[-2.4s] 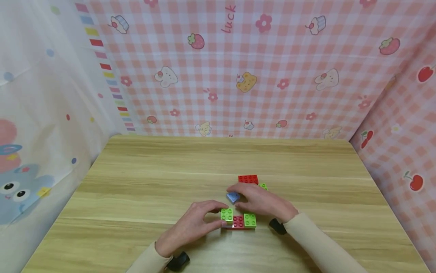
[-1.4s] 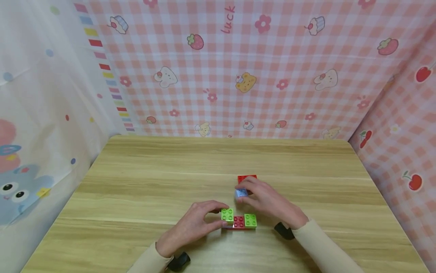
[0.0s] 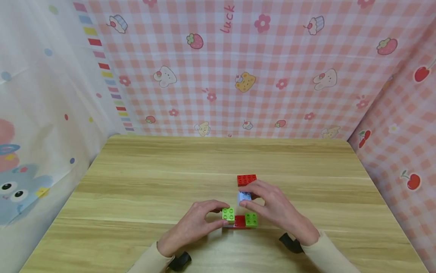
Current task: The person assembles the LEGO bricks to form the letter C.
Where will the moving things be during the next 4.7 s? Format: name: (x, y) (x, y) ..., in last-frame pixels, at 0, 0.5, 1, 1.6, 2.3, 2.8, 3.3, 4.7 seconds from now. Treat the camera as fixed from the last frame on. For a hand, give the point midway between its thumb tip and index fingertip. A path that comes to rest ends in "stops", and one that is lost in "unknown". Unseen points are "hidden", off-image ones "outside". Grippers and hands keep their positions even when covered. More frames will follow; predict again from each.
light blue square brick: (245, 198) (242, 202) (237, 205) (232, 210) (230, 211) stops
right hand: (238, 196) (235, 200) (230, 204) (225, 208) (224, 211) stops

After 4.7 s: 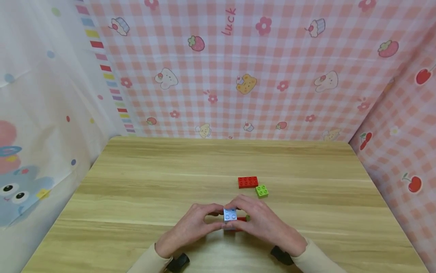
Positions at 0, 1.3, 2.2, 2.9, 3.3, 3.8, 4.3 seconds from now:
red rectangular brick: (248, 182) (248, 182) (248, 182) (246, 180) (247, 181) (250, 186) (252, 190)
right hand: (224, 214) (242, 193) (242, 180) (241, 179) (241, 179) (243, 183) (245, 187)

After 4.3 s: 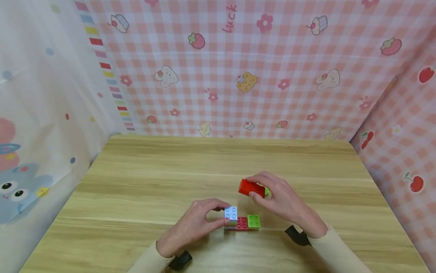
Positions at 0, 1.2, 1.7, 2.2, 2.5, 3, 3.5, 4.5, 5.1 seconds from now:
red rectangular brick: (252, 190) (247, 205) (246, 210) stops
left hand: (229, 211) (229, 211) (229, 210) (229, 211) (229, 211) (230, 211) (230, 211) (238, 207) (239, 208)
right hand: (245, 186) (239, 202) (238, 206) (237, 210) (237, 210) (239, 204) (253, 200) (259, 188) (258, 188)

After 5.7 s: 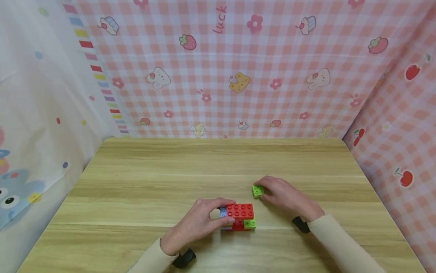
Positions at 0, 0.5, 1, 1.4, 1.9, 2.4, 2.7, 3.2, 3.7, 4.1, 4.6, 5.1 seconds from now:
lime green square brick: (258, 191) (259, 193) (260, 196) (260, 199) (259, 205) (257, 211) (256, 213) (255, 214) (256, 214) (256, 214) (254, 220) (255, 220)
right hand: (255, 188) (256, 190) (256, 194) (256, 197) (255, 203) (252, 209) (250, 212) (247, 212) (248, 212) (248, 207) (244, 203) (243, 204)

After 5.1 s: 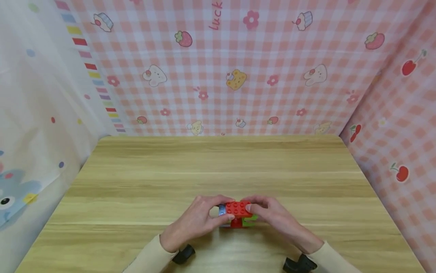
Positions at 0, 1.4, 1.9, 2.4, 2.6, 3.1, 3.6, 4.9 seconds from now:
light blue square brick: (222, 210) (222, 212) (221, 209) (223, 205) (223, 204) (222, 199) (221, 193) (218, 188)
red rectangular brick: (238, 209) (238, 210) (237, 207) (237, 197) (236, 195) (234, 190) (233, 185) (229, 184)
lime green square brick: (253, 217) (254, 213) (253, 212) (249, 206) (247, 204) (246, 198) (244, 193) (239, 190)
multicolored brick assembly with red base: (236, 223) (236, 223) (235, 223) (233, 227) (233, 226) (233, 222) (231, 218) (229, 212)
left hand: (233, 206) (227, 205) (219, 208) (219, 201) (219, 201) (218, 197) (217, 191) (214, 187)
right hand: (241, 201) (248, 207) (249, 208) (248, 200) (248, 198) (245, 193) (243, 190) (239, 187)

